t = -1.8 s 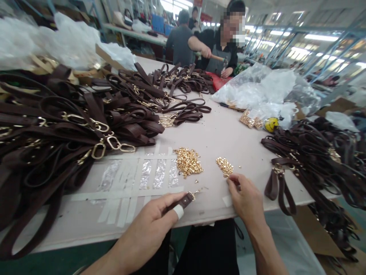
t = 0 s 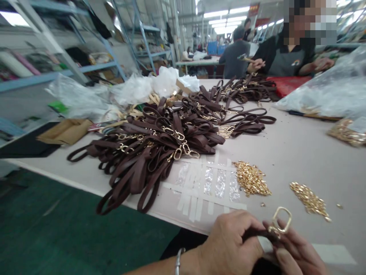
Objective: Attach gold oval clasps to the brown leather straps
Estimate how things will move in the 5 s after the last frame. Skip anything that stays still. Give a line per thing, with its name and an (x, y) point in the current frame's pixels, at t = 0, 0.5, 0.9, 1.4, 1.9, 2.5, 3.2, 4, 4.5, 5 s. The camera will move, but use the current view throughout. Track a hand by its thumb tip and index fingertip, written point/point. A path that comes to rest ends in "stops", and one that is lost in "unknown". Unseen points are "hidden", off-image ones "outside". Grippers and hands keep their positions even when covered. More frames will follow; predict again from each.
brown leather strap with gold clasp: (260, 234) (279, 237) (330, 241) outside stops
brown leather strap with gold clasp: hidden hidden hidden (162, 169) (179, 180) (233, 205) (236, 214) (244, 221) (246, 215) (242, 211)
small gold rivet cap: hidden hidden hidden hidden hidden hidden hidden hidden (320, 210) (276, 234)
left hand: (267, 246)/(273, 239) (260, 236)/(265, 227) (178, 145)/(183, 144) (179, 143)/(180, 145) (198, 164)/(208, 160) (236, 218)/(244, 209) (233, 221)/(249, 219) (234, 225)/(257, 221) (236, 219)/(254, 212) (240, 219)/(260, 212)

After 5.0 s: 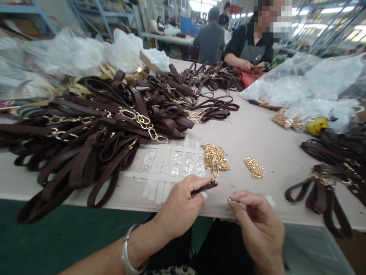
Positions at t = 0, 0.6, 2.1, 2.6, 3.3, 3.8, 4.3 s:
brown leather strap with gold clasp: (204, 188) (212, 189) (212, 200) (250, 197) (316, 190) stops
brown leather strap with gold clasp: hidden hidden hidden hidden (118, 147) (113, 148) (150, 159)
small gold rivet cap: (230, 200) (217, 203) hidden hidden hidden hidden hidden
left hand: (202, 195)/(219, 186) (208, 195)/(221, 189) (210, 205)/(227, 207) (199, 180)/(211, 171) (138, 126)/(149, 124) (133, 135)/(143, 138) (149, 160)/(154, 154)
right hand: (234, 203)/(238, 202) (221, 208)/(226, 213) (225, 199)/(235, 189) unknown

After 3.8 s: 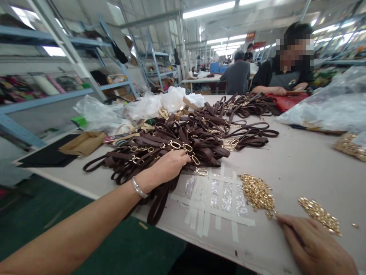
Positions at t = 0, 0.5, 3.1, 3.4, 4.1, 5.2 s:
brown leather strap with gold clasp: (169, 172) (195, 184) hidden hidden (222, 228) (220, 242)
left hand: (183, 162)/(189, 164) (194, 186)/(197, 180) unknown
right hand: (285, 231)/(279, 220) (313, 247)/(305, 234) outside unknown

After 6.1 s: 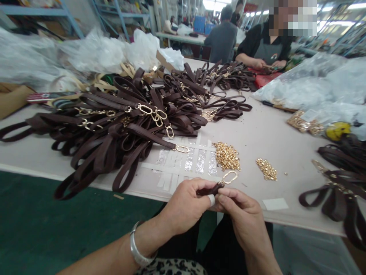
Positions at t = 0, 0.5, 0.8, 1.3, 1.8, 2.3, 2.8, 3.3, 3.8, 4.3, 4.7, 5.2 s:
brown leather strap with gold clasp: (210, 190) (209, 195) (219, 199) (213, 192) (216, 191) (214, 190) (214, 194) (226, 197) outside (353, 206) stops
brown leather strap with gold clasp: (149, 135) (149, 135) (149, 135) (149, 135) (149, 135) (149, 135) (149, 135) (149, 135) (166, 146) (176, 157) (187, 169) (206, 186)
small gold rivet cap: hidden hidden hidden hidden (265, 176) (228, 193) (222, 196) hidden hidden hidden hidden hidden
left hand: (217, 199)/(225, 190) (210, 200)/(229, 190) (213, 203)/(230, 200) (209, 191)/(217, 185) (218, 201)/(223, 192) (219, 198)/(228, 190) (214, 201)/(228, 195) (219, 203)/(228, 201) (163, 145)/(170, 146) unknown
right hand: (219, 196)/(217, 193) (219, 199)/(218, 199) (222, 199)/(229, 202) (269, 181)/(263, 175) (269, 179)/(265, 176) (232, 196)/(236, 194) (226, 199)/(231, 195) (234, 194)/(241, 185) (359, 179)/outside (245, 183)/(238, 174) (237, 176)/(235, 177) (222, 192)/(219, 190)

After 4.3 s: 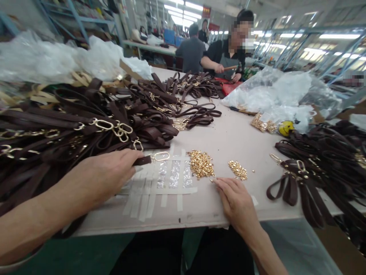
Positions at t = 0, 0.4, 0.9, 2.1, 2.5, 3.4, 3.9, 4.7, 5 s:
brown leather strap with gold clasp: (148, 175) (160, 189) (180, 205) (187, 199) (187, 203) (187, 204) (189, 206) (194, 209) (197, 210)
right hand: (221, 191)/(215, 183) (214, 185)/(213, 185) (196, 209)/(194, 206) (241, 182)/(238, 178) (238, 179)/(236, 174) (199, 207)/(201, 202) (200, 208)/(203, 203) (200, 211)/(201, 200) (200, 214)/(198, 210)

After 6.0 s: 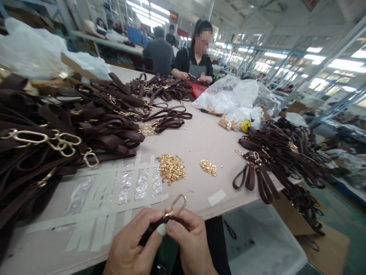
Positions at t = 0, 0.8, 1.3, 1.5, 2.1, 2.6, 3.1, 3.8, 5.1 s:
brown leather strap with gold clasp: (162, 223) (170, 229) (162, 261) (160, 260) (174, 232) (170, 233) (158, 242) (158, 256) (167, 223)
left hand: (169, 225)/(173, 216) (174, 231)/(180, 223) (177, 225)/(183, 230) (175, 222)/(175, 222) (174, 238)/(183, 218) (172, 237)/(179, 222) (167, 210)/(170, 201) (161, 214)/(172, 211) (164, 231)/(176, 218)
right hand: (170, 226)/(166, 213) (178, 232)/(178, 213) (180, 232)/(176, 220) (180, 229)/(176, 220) (183, 229)/(182, 222) (182, 228)/(182, 222) (182, 221)/(180, 212) (167, 231)/(159, 225) (178, 229)/(172, 227)

